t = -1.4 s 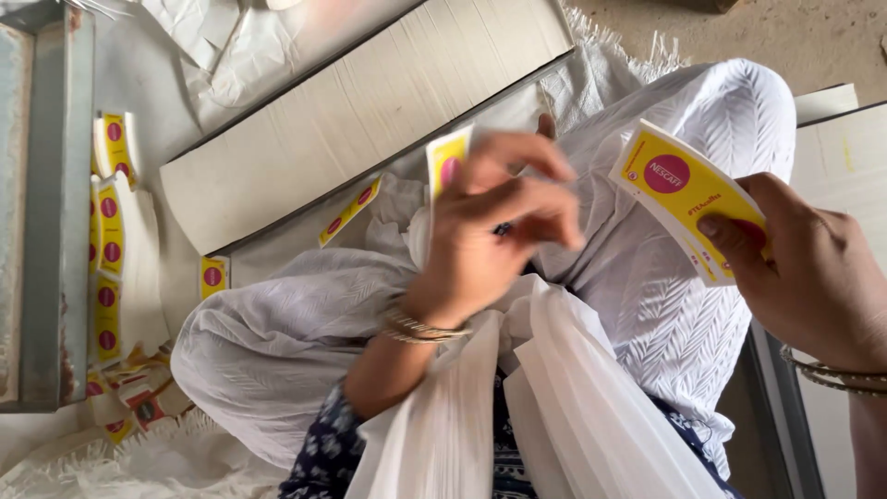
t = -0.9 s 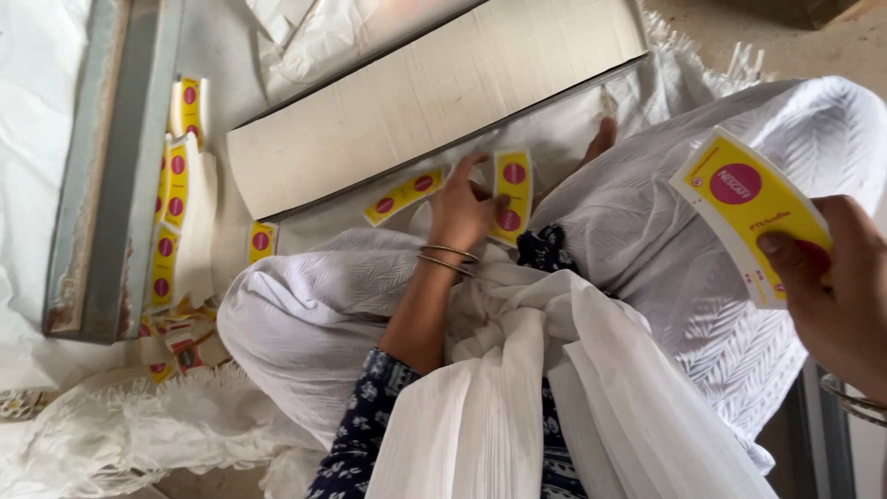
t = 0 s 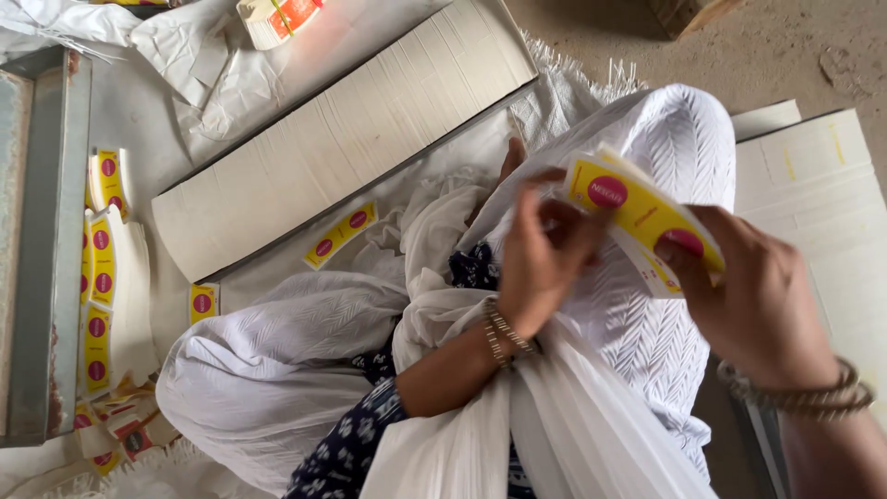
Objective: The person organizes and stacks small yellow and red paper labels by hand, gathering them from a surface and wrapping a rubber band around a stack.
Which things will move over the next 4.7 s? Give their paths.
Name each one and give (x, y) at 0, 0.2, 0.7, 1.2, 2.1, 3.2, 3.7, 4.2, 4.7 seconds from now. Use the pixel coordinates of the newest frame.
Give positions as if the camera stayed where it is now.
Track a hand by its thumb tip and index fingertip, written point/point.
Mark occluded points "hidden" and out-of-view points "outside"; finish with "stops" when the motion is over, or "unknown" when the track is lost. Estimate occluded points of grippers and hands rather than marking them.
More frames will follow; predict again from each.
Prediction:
stack of yellow and red paper labels: (646, 227) (649, 228) (660, 235) (689, 237) (630, 219) outside outside outside outside
left hand: (590, 214)/(568, 188) (588, 236)/(562, 170) (558, 219)/(552, 148) (635, 224)/(646, 206) (588, 256)/(575, 162) (438, 1)/outside (474, 52)/outside (458, 10)/outside (451, 5)/outside
right hand: (668, 249)/(678, 221) (693, 250)/(698, 230) (689, 251)/(695, 217) outside/(781, 219) (650, 234)/(648, 196) outside outside outside outside

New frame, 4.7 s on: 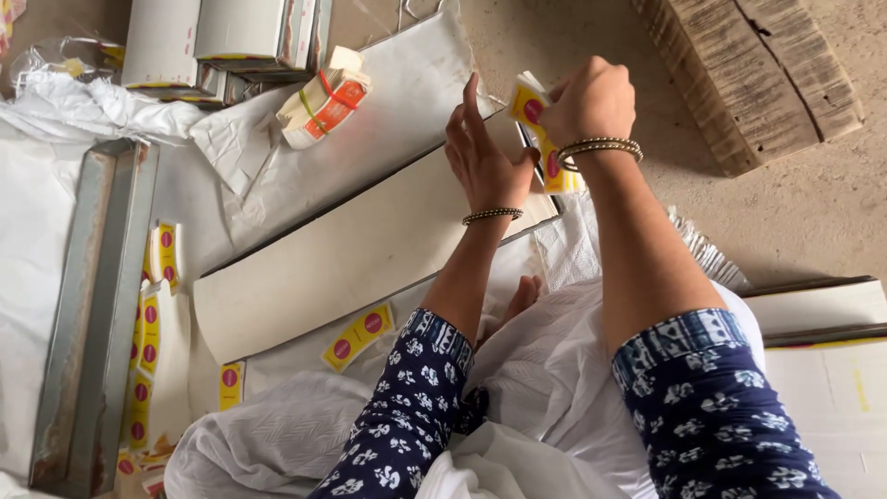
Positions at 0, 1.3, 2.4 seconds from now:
stack of yellow and red paper labels: (545, 134) (541, 151) (541, 168)
right hand: (550, 111)/(553, 96) (555, 176)/(565, 167) (533, 123)/(540, 121)

